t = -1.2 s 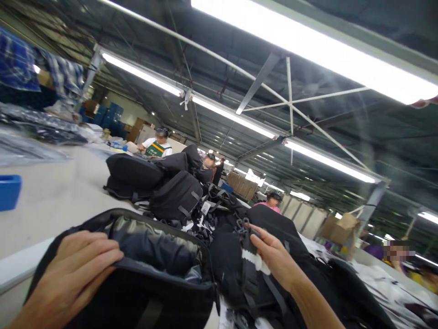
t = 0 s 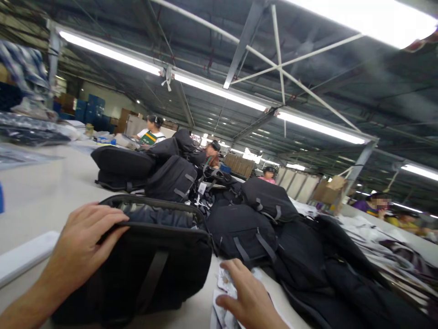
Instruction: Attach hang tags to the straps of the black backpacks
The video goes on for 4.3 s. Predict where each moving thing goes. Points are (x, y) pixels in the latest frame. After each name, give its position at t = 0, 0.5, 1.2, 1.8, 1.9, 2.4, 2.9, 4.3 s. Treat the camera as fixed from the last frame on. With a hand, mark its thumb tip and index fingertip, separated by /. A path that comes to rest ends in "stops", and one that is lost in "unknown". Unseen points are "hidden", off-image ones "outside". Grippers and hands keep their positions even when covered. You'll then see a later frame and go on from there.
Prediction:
black backpack with gray handles: (140, 260) (130, 243) (135, 241) stops
black snowflake hang tag: hidden (246, 281) (235, 273) (235, 273) (235, 274) (238, 275) (242, 281) (237, 316)
left hand: (122, 226)/(127, 221) (171, 242)/(183, 238) (226, 302)/(228, 277) (215, 308)/(225, 299) (215, 307)/(226, 297) (216, 297)/(222, 299) (219, 294)/(221, 300) (229, 301)/(229, 307)
right hand: (225, 300)/(220, 271) outside/(222, 303) (249, 286)/(230, 278) (246, 286)/(233, 283) (243, 283)/(232, 286) (243, 280)/(241, 287) (259, 327)/(247, 317) (244, 295)/(239, 296)

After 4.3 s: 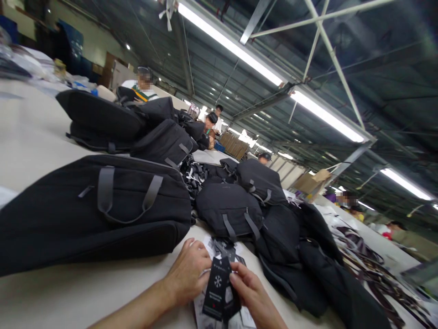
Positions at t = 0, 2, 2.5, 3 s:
black snowflake hang tag: (217, 287) hidden hidden (173, 259)
left hand: (212, 274)/(211, 279) (206, 265)/(202, 270) unknown

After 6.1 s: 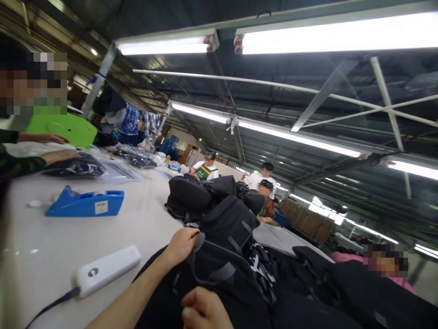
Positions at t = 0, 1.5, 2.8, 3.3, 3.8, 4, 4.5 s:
black backpack with gray handles: (198, 288) (203, 270) stops
black snowflake hang tag: hidden (186, 287) (190, 280) (189, 282) (189, 285) (189, 287) (191, 278)
left hand: (201, 236)/(200, 245) (196, 256)/(188, 265) (196, 253)/(197, 261) (197, 254)/(197, 261) (196, 257)/(196, 264) (195, 257)/(196, 265) (195, 255)/(196, 261)
right hand: (183, 318)/(177, 309) (209, 257)/(203, 245) (207, 252)/(208, 249) (205, 253)/(205, 250) (202, 255)/(203, 257) (201, 257)/(203, 263) (203, 256)/(201, 255)

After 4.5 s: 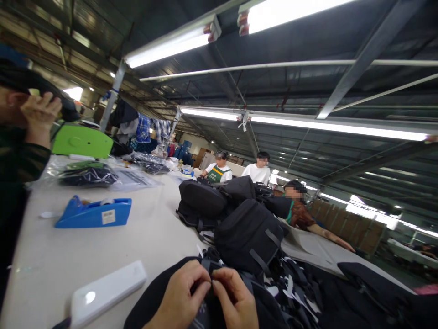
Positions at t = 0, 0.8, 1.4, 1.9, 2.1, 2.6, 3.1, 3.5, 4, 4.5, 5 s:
black backpack with gray handles: (205, 303) (299, 300) (300, 243) stops
black backpack with gray handles: (349, 309) (349, 309) (349, 309) (349, 309) hidden hidden hidden outside outside outside outside
black snowflake hang tag: (201, 317) (261, 287) hidden hidden hidden hidden hidden hidden hidden hidden hidden
left hand: (206, 283)/(207, 292) (166, 240)/(171, 239) (183, 250)/(187, 255) (193, 263)/(195, 266) (195, 264)/(195, 268) (199, 270)/(200, 273) (193, 262)/(193, 255) (146, 299)/(157, 247) outside/(151, 276) outside outside
right hand: (217, 284)/(214, 281) (316, 281)/(333, 294) (331, 239)/(328, 241) unknown

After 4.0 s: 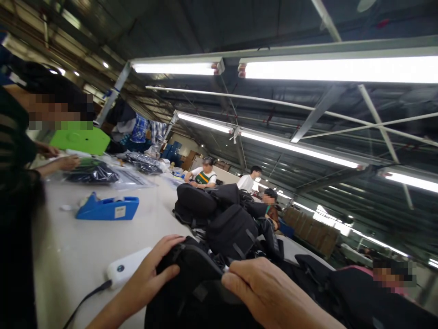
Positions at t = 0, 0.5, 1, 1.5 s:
black backpack with gray handles: (195, 292) (201, 299) (212, 313) outside
left hand: (178, 263)/(184, 242) (186, 263)/(189, 269) (210, 283)/(205, 285) (212, 283)/(209, 290)
right hand: (226, 280)/(230, 297) (184, 284)/(186, 268) (202, 297)/(198, 287) (222, 292)/(228, 291)

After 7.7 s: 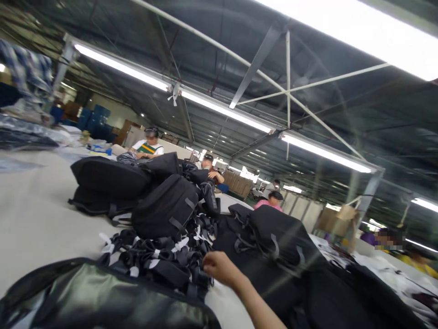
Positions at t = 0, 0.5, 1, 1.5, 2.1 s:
bundled black strap: hidden (224, 258) (160, 294) outside hidden
right hand: (207, 268)/(203, 267) (219, 255)/(216, 254) (205, 258)/(206, 254) (187, 300)/(180, 283) (193, 252)/(189, 255)

